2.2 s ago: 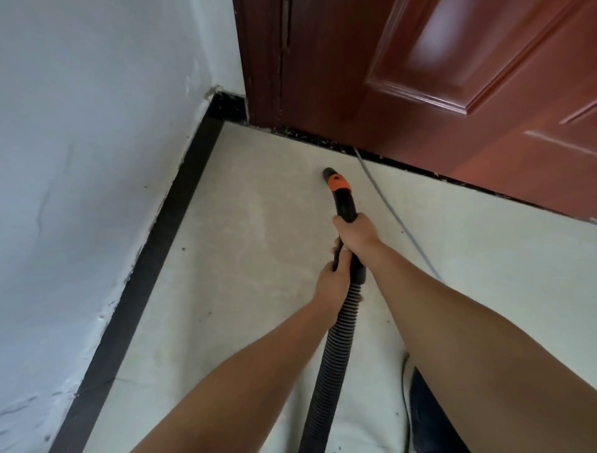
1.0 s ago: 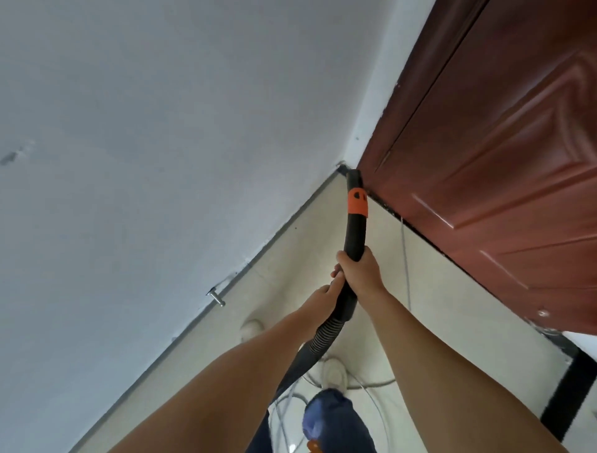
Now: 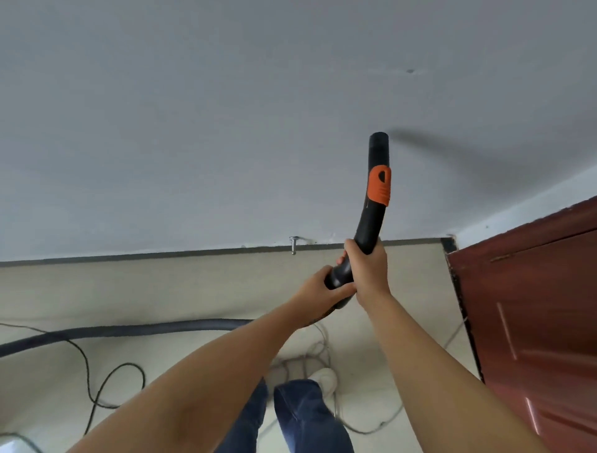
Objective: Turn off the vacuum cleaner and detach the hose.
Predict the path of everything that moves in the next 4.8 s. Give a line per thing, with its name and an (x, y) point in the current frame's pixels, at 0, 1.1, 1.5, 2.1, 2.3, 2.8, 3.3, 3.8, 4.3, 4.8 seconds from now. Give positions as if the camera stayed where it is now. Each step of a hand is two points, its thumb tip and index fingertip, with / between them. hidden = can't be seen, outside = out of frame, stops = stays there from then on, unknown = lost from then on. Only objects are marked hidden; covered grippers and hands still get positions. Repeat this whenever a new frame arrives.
ribbed vacuum hose with black and orange handle: (337, 279) outside outside outside outside outside outside outside outside hidden
left hand: (356, 290)/(344, 287) outside outside outside outside outside outside outside outside outside
right hand: (345, 246)/(351, 243) outside unknown

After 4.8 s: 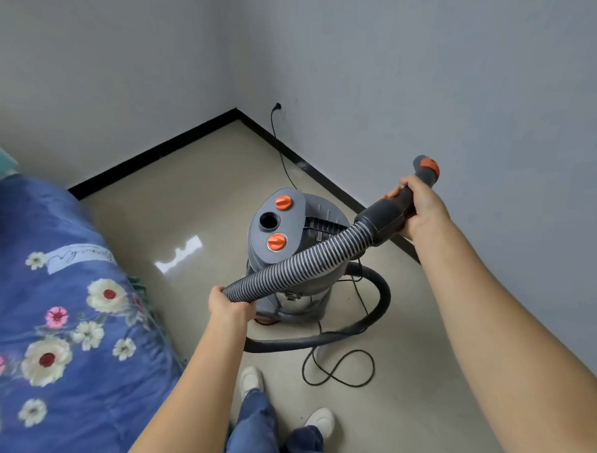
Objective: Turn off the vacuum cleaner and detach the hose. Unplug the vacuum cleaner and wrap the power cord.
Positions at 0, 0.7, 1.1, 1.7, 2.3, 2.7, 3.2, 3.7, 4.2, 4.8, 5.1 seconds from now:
ribbed vacuum hose with black and orange handle: (352, 241) (319, 200) (345, 222) (354, 274) (341, 278) (342, 279) (342, 271) (293, 218) stops
left hand: (237, 282)/(243, 277) (212, 114)/(211, 124) (299, 100)/(297, 107) (374, 186)/(351, 186) (360, 245)/(361, 221) (359, 247)/(362, 223) (359, 234)/(360, 223) (338, 159)/(337, 167) (183, 110)/(185, 119) (193, 57)/(197, 65) (185, 42)/(189, 49)
right hand: (393, 182)/(399, 187) (384, 180)/(385, 189) (377, 200)/(378, 207) (360, 245)/(361, 252) (355, 251)/(354, 255) (354, 254)/(349, 262) (365, 246)/(366, 252) (372, 168)/(372, 172) (236, 118)/(245, 117) (233, 80)/(243, 82) (227, 61)/(233, 69)

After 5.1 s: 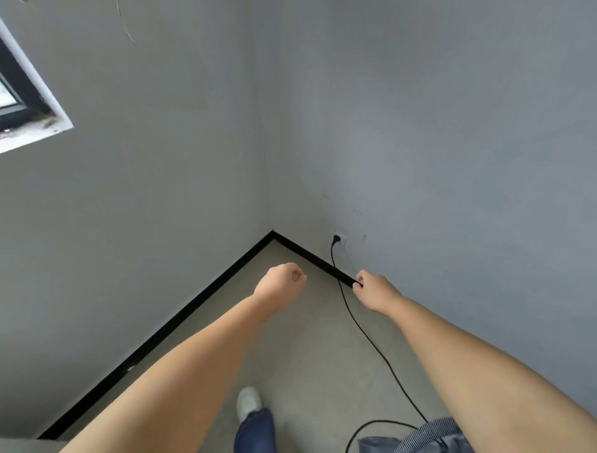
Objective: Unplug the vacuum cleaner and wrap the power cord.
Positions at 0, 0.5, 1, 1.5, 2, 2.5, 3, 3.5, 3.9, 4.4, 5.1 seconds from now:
black power cord with plug: (336, 240) (336, 240) (336, 240) (337, 241) (327, 250) (347, 219) (433, 172) (487, 328) outside outside outside
left hand: (302, 273)/(302, 276) (303, 211)/(301, 217) (322, 217)/(321, 222) (335, 241)/(333, 247) (327, 252)/(329, 259) (346, 218)/(343, 221) (430, 167)/(426, 172) (495, 353)/(493, 355) outside outside outside
right hand: (355, 282)/(358, 283) (329, 227)/(331, 236) (340, 233)/(336, 236) (330, 248)/(332, 251) (322, 255)/(322, 255) (335, 259)/(332, 262) (395, 270)/(387, 277) outside outside outside outside

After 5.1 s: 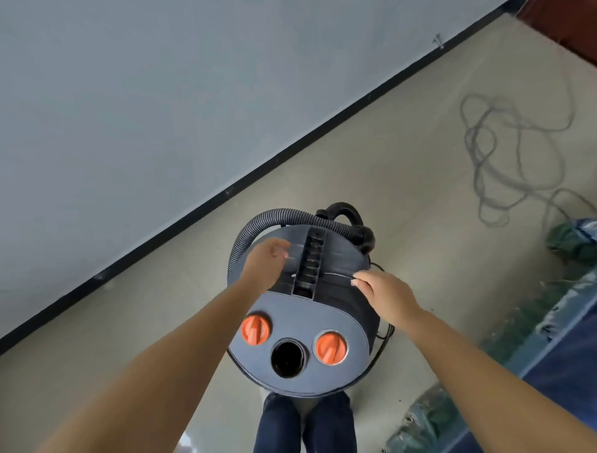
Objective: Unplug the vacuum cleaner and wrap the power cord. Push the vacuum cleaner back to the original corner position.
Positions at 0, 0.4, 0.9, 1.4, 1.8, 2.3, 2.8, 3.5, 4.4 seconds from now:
grey canister vacuum cleaner with orange knobs: (304, 306) (304, 306) (311, 306) (309, 304) (322, 269) (342, 213) (388, 185) (432, 137) (489, 74)
black power cord with plug: (384, 341) (287, 279) (264, 274) outside stops
left hand: (275, 255)/(291, 249) (283, 270)/(288, 269) (249, 277)/(254, 266) (282, 315)/(223, 323) (289, 260)/(239, 247) (352, 236)/(304, 209) (379, 189)/(364, 154) (421, 124)/(423, 92) (481, 44)/(504, 19)
right hand: (356, 278)/(356, 280) (319, 278)/(321, 282) (314, 264)/(296, 251) (314, 256)/(302, 250) (340, 239)/(334, 222) (373, 203)/(385, 185) (412, 181)/(433, 176) (456, 127)/(470, 131) (502, 51)/(509, 56)

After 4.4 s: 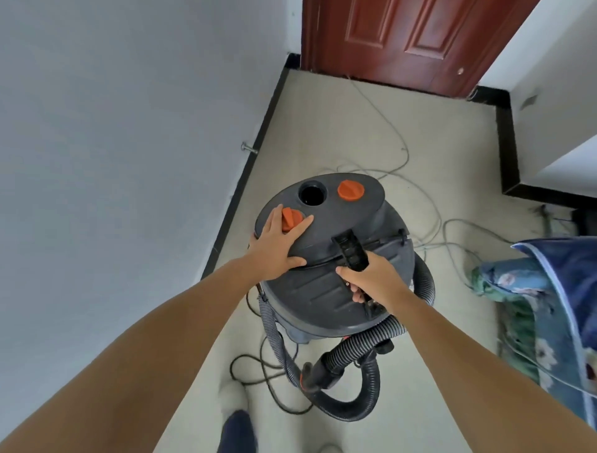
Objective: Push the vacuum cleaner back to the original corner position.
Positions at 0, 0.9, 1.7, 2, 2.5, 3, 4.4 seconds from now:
grey canister vacuum cleaner with orange knobs: (334, 254) (452, 159) (517, 105) (526, 99) (562, 104) outside outside
left hand: (305, 258)/(310, 212) (432, 146)/(460, 123) (499, 89)/(535, 75) (506, 88)/(545, 73) (559, 89)/outside outside (576, 133)/(570, 127)
right hand: (338, 270)/(350, 272) (459, 160)/(463, 168) (516, 95)/(513, 107) (525, 88)/(521, 101) (562, 93)/(557, 101) outside outside

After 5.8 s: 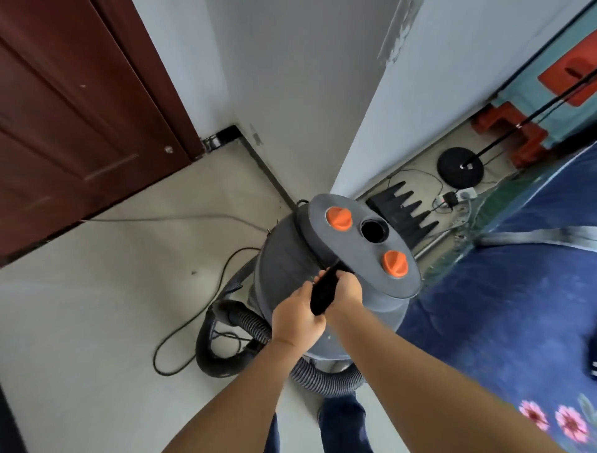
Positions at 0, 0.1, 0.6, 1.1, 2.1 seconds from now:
grey canister vacuum cleaner with orange knobs: (333, 273) (324, 282) (321, 295) (367, 269) (424, 242)
left hand: (321, 306)/(315, 294) (313, 318)/(304, 301) (281, 286)/(258, 275) (332, 242)/(308, 233) (378, 268)/(344, 256)
right hand: (331, 273)/(323, 271) (323, 283)/(315, 283) (319, 298)/(309, 298) (368, 265)/(363, 260) (420, 237)/(416, 238)

